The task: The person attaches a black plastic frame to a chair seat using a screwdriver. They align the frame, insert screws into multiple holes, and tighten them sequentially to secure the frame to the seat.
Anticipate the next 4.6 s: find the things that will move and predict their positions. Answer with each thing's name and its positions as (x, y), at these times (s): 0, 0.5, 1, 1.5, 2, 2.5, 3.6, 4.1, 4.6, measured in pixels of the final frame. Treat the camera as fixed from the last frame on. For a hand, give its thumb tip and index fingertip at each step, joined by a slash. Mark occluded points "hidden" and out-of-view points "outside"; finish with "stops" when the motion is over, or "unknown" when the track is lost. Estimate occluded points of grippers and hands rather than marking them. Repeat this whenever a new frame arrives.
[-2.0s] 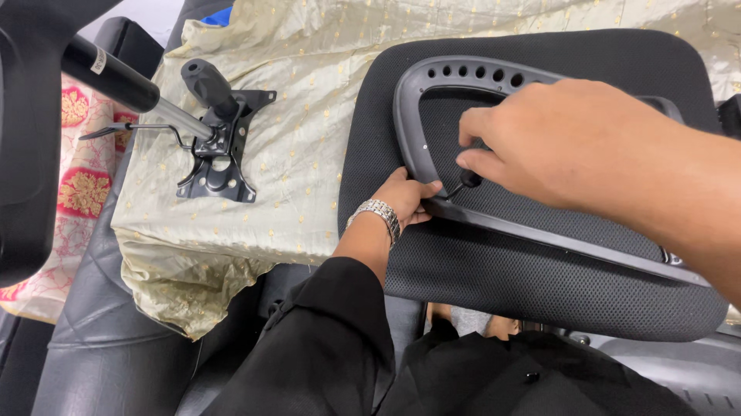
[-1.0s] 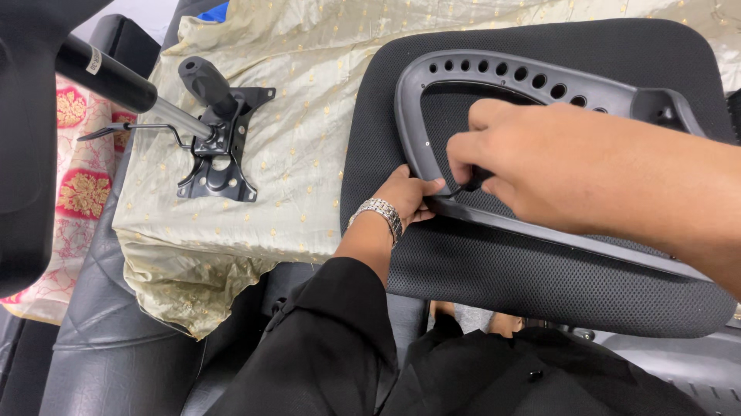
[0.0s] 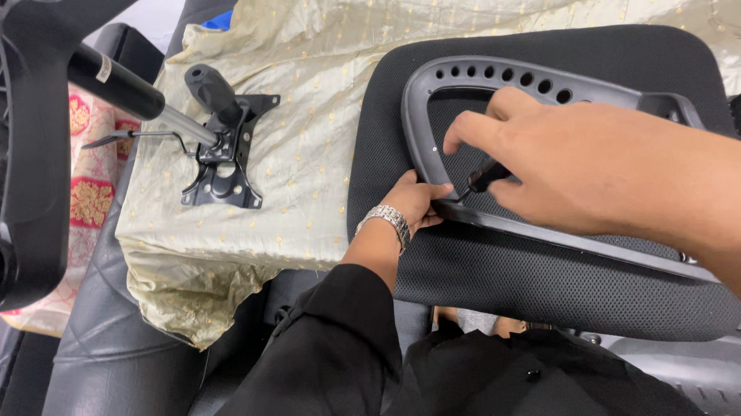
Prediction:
black plastic armrest frame: (516, 76) (518, 74) (519, 75) (518, 74) (541, 78) stops
black-handled screwdriver: (486, 177) (496, 165) (482, 173) (480, 173) (487, 180) (483, 174) (497, 159) (492, 161) (573, 104)
right hand: (506, 185)/(477, 150) (488, 177)/(488, 140) (486, 169)/(489, 134) (475, 186)/(464, 150) (489, 197)/(461, 152) (499, 192)/(460, 143) (486, 166)/(495, 129) (487, 172)/(485, 134) (587, 85)/(605, 62)

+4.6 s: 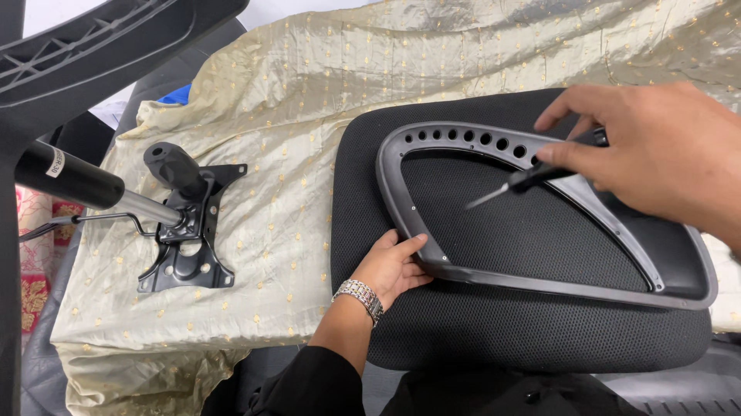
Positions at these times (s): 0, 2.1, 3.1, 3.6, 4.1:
black plastic armrest frame: (493, 141) (467, 149) stops
black-handled screwdriver: (535, 174) (473, 215) stops
left hand: (421, 234)/(423, 235) (559, 250)/(550, 245) stops

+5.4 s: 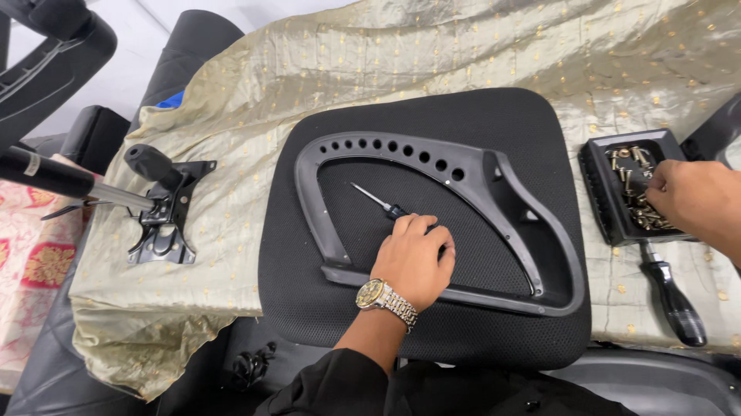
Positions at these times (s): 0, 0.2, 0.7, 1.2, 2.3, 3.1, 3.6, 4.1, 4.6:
black plastic armrest frame: (401, 148) (401, 148) (401, 148) (405, 140) (386, 141) (370, 160) stops
black-handled screwdriver: (396, 213) (396, 213) (396, 213) (396, 213) (393, 205) (387, 193) stops
left hand: (450, 249)/(446, 245) (450, 250)/(445, 246) (444, 250)/(437, 238) (298, 151)/(283, 136) (273, 160)/(300, 179) (330, 238)/(341, 242) (297, 218)/(336, 239) (306, 222)/(336, 240) (302, 223)/(339, 241)
right hand: (654, 191)/(663, 193) (664, 190)/(675, 190) (592, 182)/(606, 176) (384, 225)/(392, 216) (405, 246)/(407, 232) (417, 222)/(430, 219) (366, 243)/(370, 239) (328, 253)/(334, 252) (332, 249)/(336, 252)

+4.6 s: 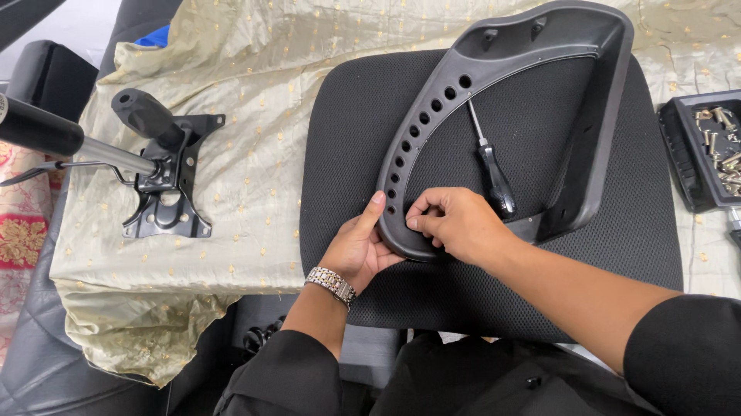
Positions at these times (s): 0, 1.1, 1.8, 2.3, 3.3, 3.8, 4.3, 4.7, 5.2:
black plastic armrest frame: (418, 124) (419, 122) (424, 109) (413, 120) stops
black-handled screwdriver: (487, 157) (487, 141) (504, 140) (475, 164) (473, 179) (469, 178) (471, 176) stops
left hand: (375, 192)/(404, 214) (379, 189)/(404, 209) (403, 214)/(371, 196) (395, 213)/(374, 198) (398, 216)/(369, 201) (398, 216)/(372, 203) (398, 214)/(372, 202) (399, 216)/(373, 203) (395, 210)/(375, 201)
right hand: (410, 222)/(411, 226) (469, 192)/(466, 168) (497, 166)/(499, 127) (473, 149)/(489, 115) (474, 170)/(490, 142) (472, 168)/(487, 142) (473, 165)/(488, 141) stops

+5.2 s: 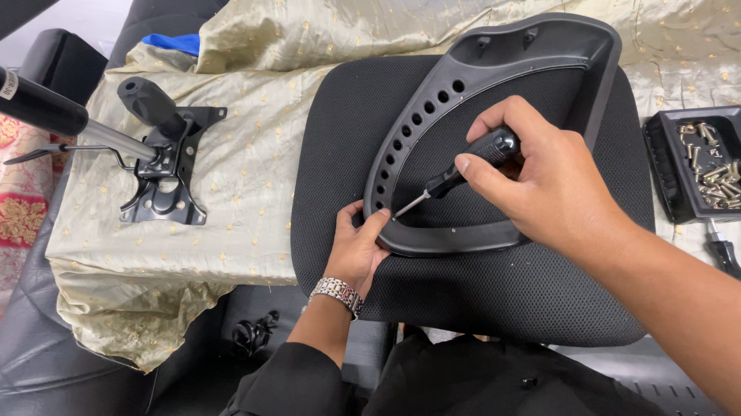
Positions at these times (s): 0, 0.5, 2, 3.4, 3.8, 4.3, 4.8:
black-handled screwdriver: (453, 176) (452, 188) (428, 185) (424, 198) (419, 202) (413, 200) (405, 196)
right hand: (460, 167)/(477, 144) (457, 185)/(469, 157) (400, 201)/(409, 168) (428, 196)/(433, 170) (417, 194)/(435, 173) (404, 193)/(426, 175) (413, 210)/(395, 179)

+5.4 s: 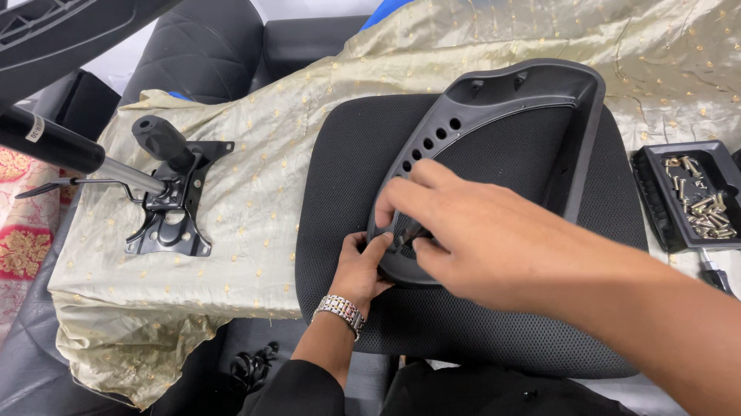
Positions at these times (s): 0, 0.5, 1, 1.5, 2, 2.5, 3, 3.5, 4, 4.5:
black-handled screwdriver: (413, 230) (424, 219) (423, 213) (414, 222) (417, 222) (416, 236) (414, 234) (419, 233) (424, 215) (427, 213)
right hand: (422, 246)/(395, 219) (418, 230)/(419, 204) (413, 227)/(423, 206) (416, 236)/(405, 206) (417, 235)/(406, 201) (421, 223)/(414, 195) (407, 227)/(415, 202) (415, 231)/(426, 214) (417, 236)/(416, 209) (423, 234)/(425, 212)

